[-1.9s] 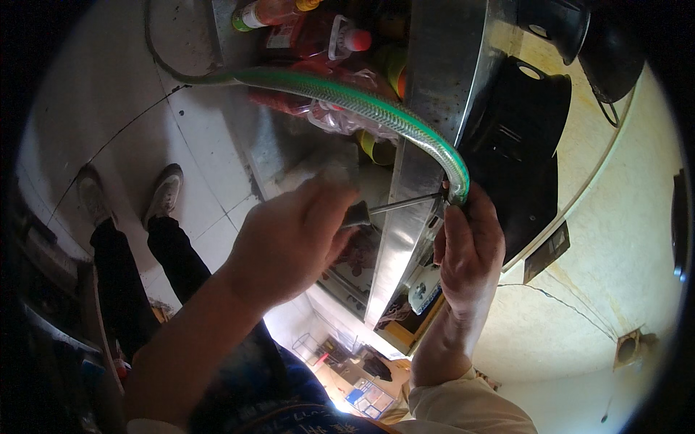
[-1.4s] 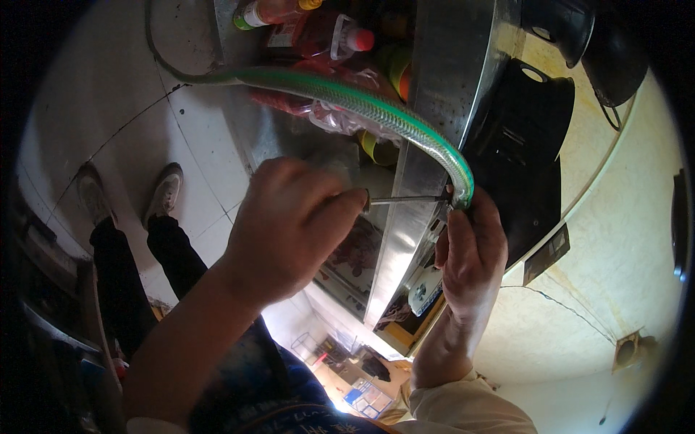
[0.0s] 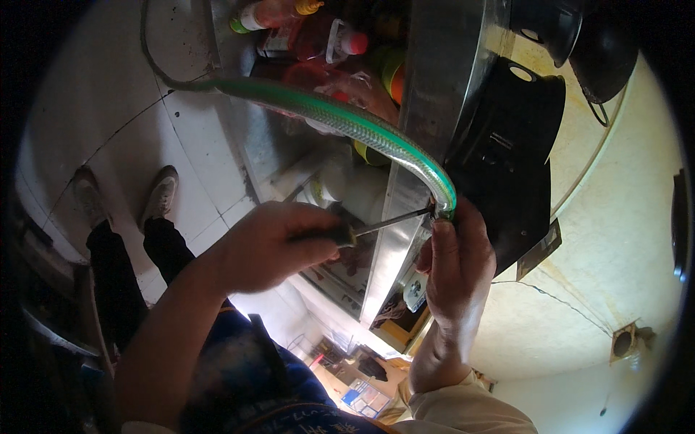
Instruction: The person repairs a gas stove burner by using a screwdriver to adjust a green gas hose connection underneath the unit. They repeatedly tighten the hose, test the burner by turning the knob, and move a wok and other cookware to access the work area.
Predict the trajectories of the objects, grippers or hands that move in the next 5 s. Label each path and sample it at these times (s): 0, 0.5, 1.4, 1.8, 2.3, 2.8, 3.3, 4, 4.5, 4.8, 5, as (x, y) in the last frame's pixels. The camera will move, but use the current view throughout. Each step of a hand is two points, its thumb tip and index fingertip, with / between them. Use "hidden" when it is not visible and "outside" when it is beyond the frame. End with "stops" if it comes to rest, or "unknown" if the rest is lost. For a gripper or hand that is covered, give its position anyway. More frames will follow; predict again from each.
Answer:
screwdriver with black and yellow handle: (347, 234) (355, 225) (352, 239) (353, 239) (351, 237) (352, 236) (355, 250) (361, 247) (337, 268) (368, 217) (384, 174)
green braided gas hose: (337, 114) (335, 105) (340, 121) (341, 118) (345, 120) (342, 121) (335, 133) (335, 135) (339, 141) (392, 180) (400, 180)
left hand: (333, 248)/(342, 241) (348, 241)/(350, 215) (332, 261)/(352, 220) (318, 263)/(354, 216) (331, 242)/(341, 232) (341, 256)/(344, 216) (335, 264)/(352, 246) (339, 267)/(346, 235) (319, 227)/(329, 204) (360, 190)/(397, 154) (397, 182)/(401, 160)
right hand: (441, 227)/(443, 197) (457, 221)/(445, 194) (474, 223)/(457, 187) (464, 211)/(441, 193) (469, 210)/(441, 201) (473, 212)/(443, 192) (458, 214)/(437, 204) (473, 226)/(437, 205) (465, 233)/(428, 207) (443, 232)/(420, 216) (431, 231)/(409, 216)

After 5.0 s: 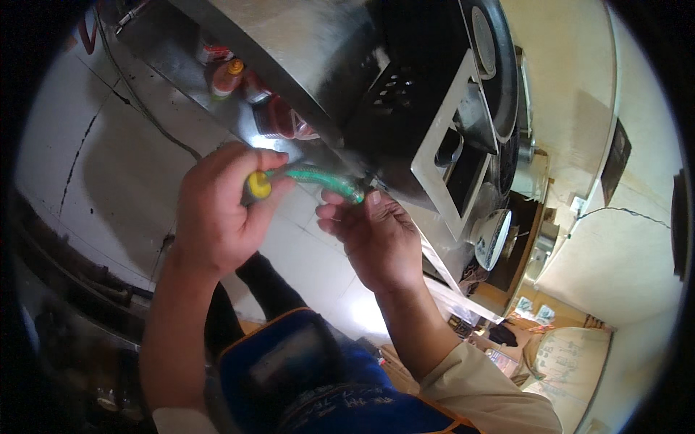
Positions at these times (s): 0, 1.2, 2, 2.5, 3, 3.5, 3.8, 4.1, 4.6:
screwdriver with black and yellow handle: (264, 182) (230, 224) (297, 285) (324, 250) (328, 252) (326, 252) (319, 248) (310, 245) (336, 244)
green braided gas hose: (299, 173) (296, 185) (277, 179) (283, 171) (281, 170) (283, 168) (282, 169) (282, 168) (273, 170)
left hand: (281, 180)/(274, 166) (295, 189)/(272, 218) (302, 308)/(295, 286) (315, 268)/(318, 251) (301, 265)/(324, 254) (305, 271)/(321, 254) (310, 271)/(310, 245) (303, 260)/(301, 238) (316, 254)/(337, 240)
right hand: (380, 193)/(347, 190) (348, 174)/(330, 192) (391, 166)/(361, 211) (408, 167)/(370, 210) (405, 170)/(360, 209) (397, 168)/(371, 215) (395, 167)/(369, 214) (401, 172)/(355, 192) (391, 176)/(343, 184)

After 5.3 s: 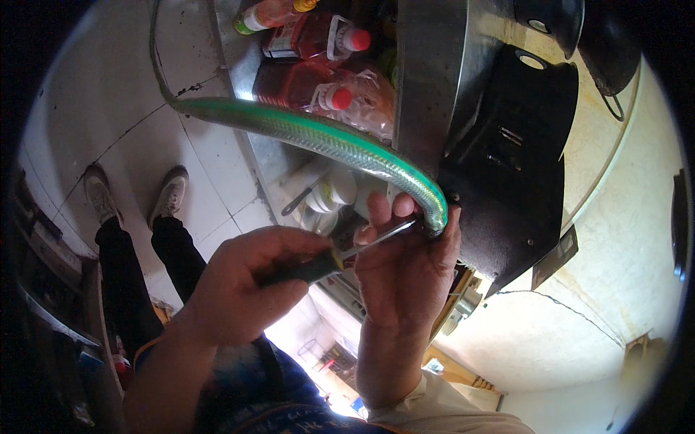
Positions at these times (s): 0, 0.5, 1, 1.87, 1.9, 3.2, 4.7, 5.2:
screwdriver with black and yellow handle: (337, 258) (346, 245) (341, 255) (347, 243) (345, 246) (344, 242) (338, 256) (345, 255)
left hand: (299, 280)/(319, 238) (331, 265)/(342, 227) (300, 272)/(331, 234) (323, 266)/(337, 231) (320, 266)/(337, 230) (330, 261)/(330, 238) (300, 278)/(328, 238) (323, 264)/(340, 247)
right hand: (469, 215)/(426, 202) (466, 212)/(425, 197) (469, 215)/(428, 198) (470, 212)/(426, 197) (469, 212)/(426, 196) (469, 210)/(424, 177) (462, 213)/(433, 194) (471, 208)/(431, 180)

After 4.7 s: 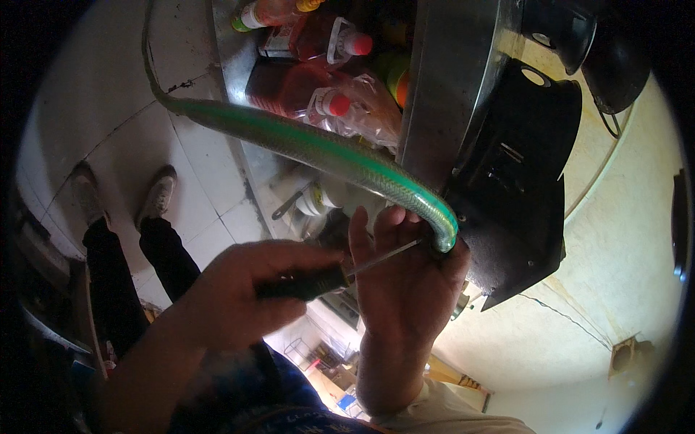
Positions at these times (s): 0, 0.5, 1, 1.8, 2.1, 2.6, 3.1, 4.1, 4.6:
screwdriver with black and yellow handle: (342, 275) (346, 271) (351, 253) (350, 271) (349, 266) (357, 260) (351, 269) stops
green braided gas hose: (324, 151) (326, 150) (330, 146) (323, 153) (325, 156) (325, 150) (322, 146) (319, 169) (319, 154)
left hand: (304, 297)/(332, 256) (325, 280)/(341, 262) (339, 271)/(348, 241) (325, 277)/(342, 258) (327, 275)/(341, 253) (332, 282)/(351, 253) (324, 281)/(353, 252) (338, 276)/(351, 252) (320, 291)/(349, 244)
right hand: (466, 236)/(441, 218) (474, 231)/(439, 205) (479, 233)/(445, 205) (470, 232)/(438, 217) (484, 243)/(436, 204) (468, 234)/(444, 220) (464, 234)/(435, 227) (449, 232)/(425, 220) (459, 226)/(435, 218)

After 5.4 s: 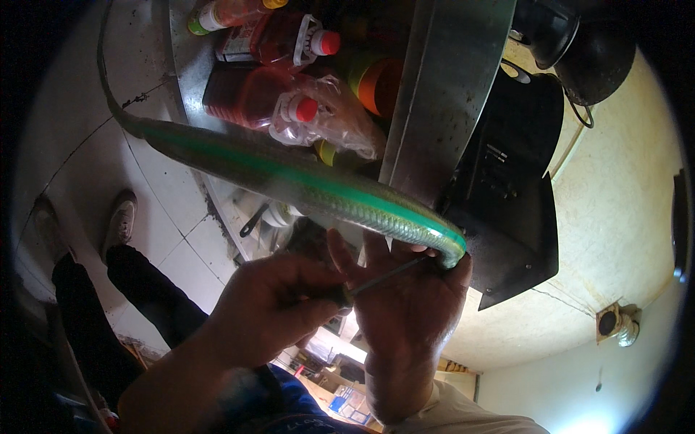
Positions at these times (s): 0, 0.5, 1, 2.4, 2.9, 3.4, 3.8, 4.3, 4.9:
screwdriver with black and yellow handle: (345, 294) (349, 286) (342, 298) (338, 304) (217, 301) (476, 205) (502, 101) (503, 99) outside
green braided gas hose: (304, 184) (300, 174) (299, 176) (297, 184) (367, 199) hidden hidden hidden (280, 50)
left hand: (328, 304)/(335, 285) (329, 306)/(336, 282) (301, 327)/(337, 275) (307, 333)/(334, 281) (235, 320)/(215, 294) (455, 244)/(440, 207) (476, 141)/(466, 129) (487, 126)/(478, 119) (338, 45)/(327, 9)
right hand: (456, 234)/(428, 230) (463, 234)/(436, 225) (463, 241)/(441, 235) (465, 245)/(422, 221) (410, 238)/(377, 215) (335, 214)/(291, 222) (268, 141)/(253, 135) (373, 177)/(330, 182) (369, 256)/(341, 266)

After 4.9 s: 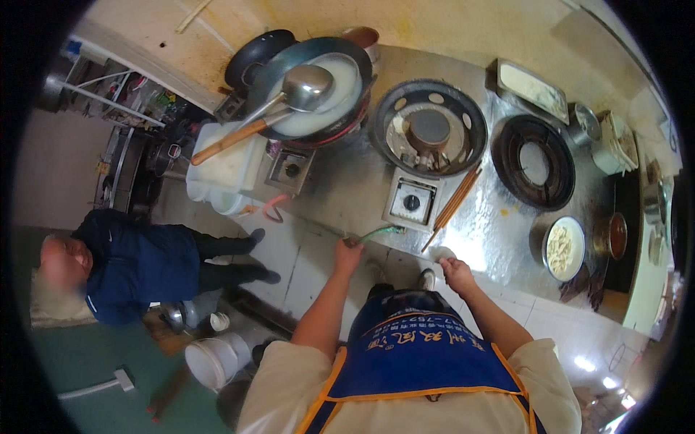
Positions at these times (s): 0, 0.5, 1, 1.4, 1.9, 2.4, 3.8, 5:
screwdriver with black and yellow handle: (347, 241) (330, 245) (238, 273) (225, 269) (221, 252) (220, 269) (233, 308) (227, 328)
steel ladle: (287, 95) (287, 95) (289, 96) (295, 91) (335, 100) (346, 95) (348, 20) (251, 194)
left hand: (359, 244)/(353, 241) (336, 256)/(336, 250) (246, 272)/(248, 272) (231, 265)/(233, 267) (228, 251)/(230, 253) (225, 267)/(226, 270) (238, 307)/(241, 310) (228, 325)/(232, 326)
right hand: (439, 261)/(442, 269) (374, 255)/(376, 263) (224, 134)/(224, 128) (217, 149)/(239, 137) (317, 156)/(332, 138) (319, 136)/(320, 142) (284, 114)/(290, 121) (245, 209)/(246, 210)

